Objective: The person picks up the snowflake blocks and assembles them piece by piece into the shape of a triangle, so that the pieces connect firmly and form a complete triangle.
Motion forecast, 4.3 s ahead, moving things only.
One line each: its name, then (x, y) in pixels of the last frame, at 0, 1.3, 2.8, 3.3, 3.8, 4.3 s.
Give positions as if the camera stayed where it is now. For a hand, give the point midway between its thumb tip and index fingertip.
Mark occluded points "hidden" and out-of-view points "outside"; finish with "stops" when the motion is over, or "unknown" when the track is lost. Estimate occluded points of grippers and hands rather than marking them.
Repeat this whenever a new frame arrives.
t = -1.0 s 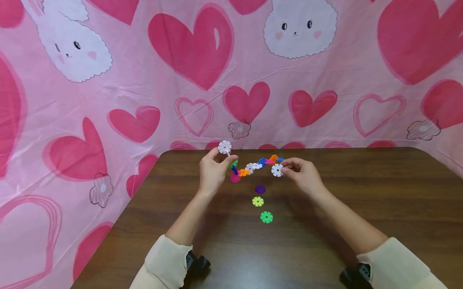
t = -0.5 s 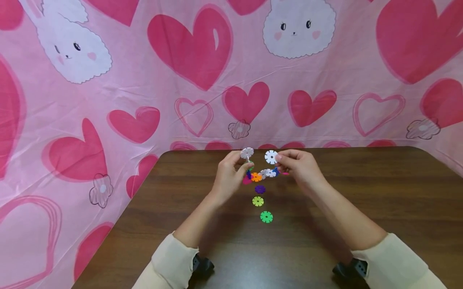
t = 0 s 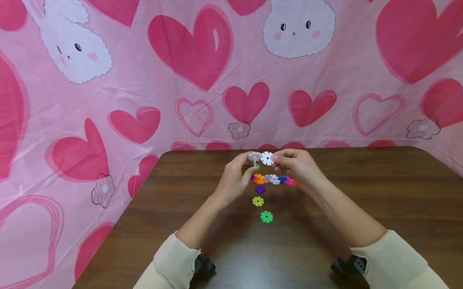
chain of colorful snowflake blocks: (260, 179) (256, 187) (238, 168) (239, 172) (248, 185) (252, 187)
white snowflake block: (267, 158) (264, 163) (231, 146) (236, 150) (255, 164) (260, 168)
green snowflake block: (267, 217) (267, 217) (266, 215) (266, 188) (270, 167) (271, 168)
blue snowflake block: hidden (299, 198) (273, 152) (275, 159) (289, 193) (294, 195)
left hand: (259, 162) (263, 164) (231, 147) (237, 152) (254, 167) (260, 170)
right hand: (272, 158) (268, 160) (268, 218) (271, 189) (277, 169) (276, 168)

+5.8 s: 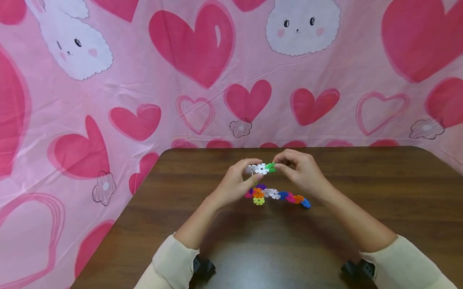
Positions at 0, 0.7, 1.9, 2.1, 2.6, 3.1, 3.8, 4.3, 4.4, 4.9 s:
chain of colorful snowflake blocks: (258, 193) (246, 186) (224, 166) (230, 171) (245, 186) (249, 193) (249, 194) (250, 195) (251, 195) (247, 197)
white snowflake block: (262, 169) (243, 161) (214, 150) (218, 152) (240, 161) (250, 168) (254, 173) (255, 174) (254, 174) hidden
green snowflake block: (271, 168) (250, 156) (218, 141) (224, 142) (247, 154) (259, 163) (263, 170) (263, 170) (263, 169) (257, 169)
purple snowflake block: (261, 187) (261, 187) (260, 187) (262, 179) (270, 164) (272, 163) (274, 171) (273, 170) (273, 169) (269, 168)
blue snowflake block: (306, 203) hidden (252, 143) (263, 151) (288, 177) (296, 197) (296, 205) (298, 203) (300, 202) (295, 202)
left hand: (264, 171) (251, 160) (219, 144) (226, 147) (247, 160) (258, 169) (262, 177) (263, 177) (263, 175) (267, 171)
right hand: (274, 166) (269, 172) (265, 186) (267, 179) (275, 165) (277, 162) (277, 170) (275, 166) (275, 165) (271, 165)

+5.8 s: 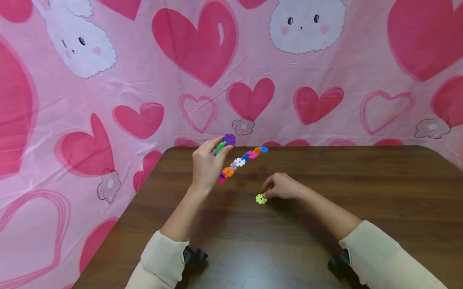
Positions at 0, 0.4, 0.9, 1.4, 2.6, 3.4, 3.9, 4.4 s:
chain of colorful snowflake blocks: (228, 172) (228, 173) (230, 176) (236, 181) (246, 194) (244, 195) (246, 191) (250, 181)
green snowflake block: (221, 147) (221, 148) (225, 150) (236, 157) (253, 168) (253, 170) (247, 165) (234, 152)
purple snowflake block: (229, 140) (229, 141) (233, 144) (245, 152) (265, 166) (265, 169) (258, 163) (244, 148)
yellow snowflake block: (261, 199) (260, 199) (264, 191) (271, 165) (278, 164) (274, 167) (269, 159) (251, 140)
blue snowflake block: (264, 149) (262, 151) (264, 154) hidden (295, 198) (292, 201) (296, 192) (302, 166)
left hand: (228, 141) (227, 143) (232, 146) (245, 155) (263, 170) (264, 174) (258, 165) (241, 149)
right hand: (263, 196) (262, 201) (267, 190) (277, 167) (283, 162) (278, 166) (286, 159) (310, 153)

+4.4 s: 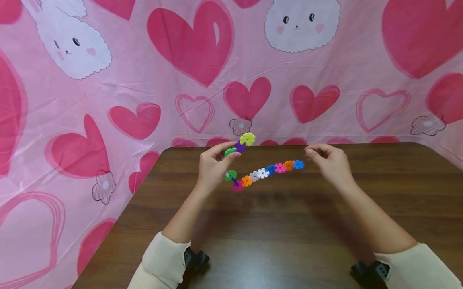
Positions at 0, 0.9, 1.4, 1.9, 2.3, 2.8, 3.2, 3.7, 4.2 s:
chain of colorful snowflake blocks: (247, 181) (260, 178) (267, 184) (268, 184) (267, 186) (268, 184) (268, 186) (274, 188) (270, 186)
green snowflake block: (231, 152) (230, 149) (241, 157) (243, 157) (241, 155) (243, 157) (243, 156) (249, 163) (249, 164)
purple snowflake block: (241, 147) (234, 140) (248, 149) (250, 150) (248, 147) (249, 150) (247, 148) (254, 155) (254, 157)
yellow snowflake block: (247, 139) (239, 131) (253, 141) (255, 142) (253, 139) (255, 141) (253, 139) (261, 147) (260, 148)
blue snowflake block: (298, 165) (302, 132) (289, 129) (286, 130) (286, 130) (288, 127) (289, 128) (290, 128) (286, 132)
left hand: (238, 149) (233, 141) (246, 152) (248, 152) (246, 150) (244, 150) (243, 149) (249, 154) (253, 154)
right hand: (306, 151) (298, 139) (287, 137) (286, 137) (287, 137) (288, 134) (290, 130) (288, 131) (283, 135)

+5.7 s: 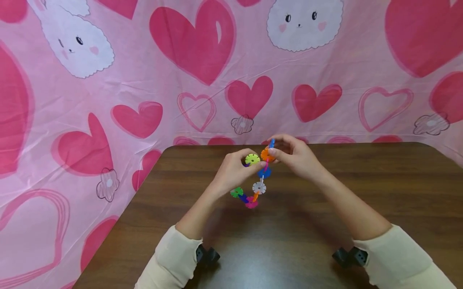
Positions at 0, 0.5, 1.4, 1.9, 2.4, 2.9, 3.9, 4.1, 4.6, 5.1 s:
chain of colorful snowflake blocks: (255, 197) (257, 204) (256, 205) (255, 204) (259, 214) (264, 207) (270, 192) (267, 193) stops
yellow snowflake block: (252, 160) (251, 162) (248, 167) (250, 163) (253, 172) (255, 168) (260, 158) stops
blue snowflake block: (272, 144) (265, 150) (270, 150) (272, 148) (298, 120) (270, 155) (271, 147) stops
left hand: (263, 164) (267, 169) (266, 166) (267, 164) (269, 174) (266, 166) (265, 162) (266, 158) (262, 160) (265, 157)
right hand: (269, 147) (263, 153) (267, 151) (268, 148) (293, 118) (268, 153) (269, 147) stops

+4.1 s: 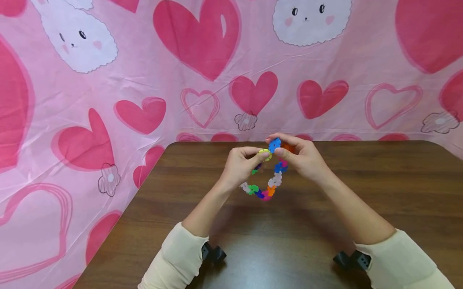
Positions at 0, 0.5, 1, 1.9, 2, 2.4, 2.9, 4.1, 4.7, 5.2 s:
chain of colorful snowflake blocks: (271, 191) (269, 191) (268, 190) (270, 191) (271, 190) (268, 181) (270, 176) (283, 189) (281, 197) (279, 195)
green snowflake block: hidden hidden hidden hidden hidden (241, 159) (236, 156) (256, 177) (256, 181) (256, 176)
yellow snowflake block: (265, 154) (267, 155) (268, 155) (264, 151) (262, 150) (245, 141) (238, 137) (268, 160) (269, 166) (269, 160)
blue snowflake block: (275, 145) (274, 147) (274, 145) (270, 142) (267, 141) (246, 131) (236, 130) (276, 153) (276, 157) (277, 152)
left hand: (271, 156) (266, 158) (270, 154) (266, 148) (263, 147) (244, 137) (237, 132) (274, 155) (275, 160) (276, 153)
right hand: (271, 144) (272, 146) (272, 143) (276, 137) (280, 134) (299, 131) (295, 136) (287, 144) stops

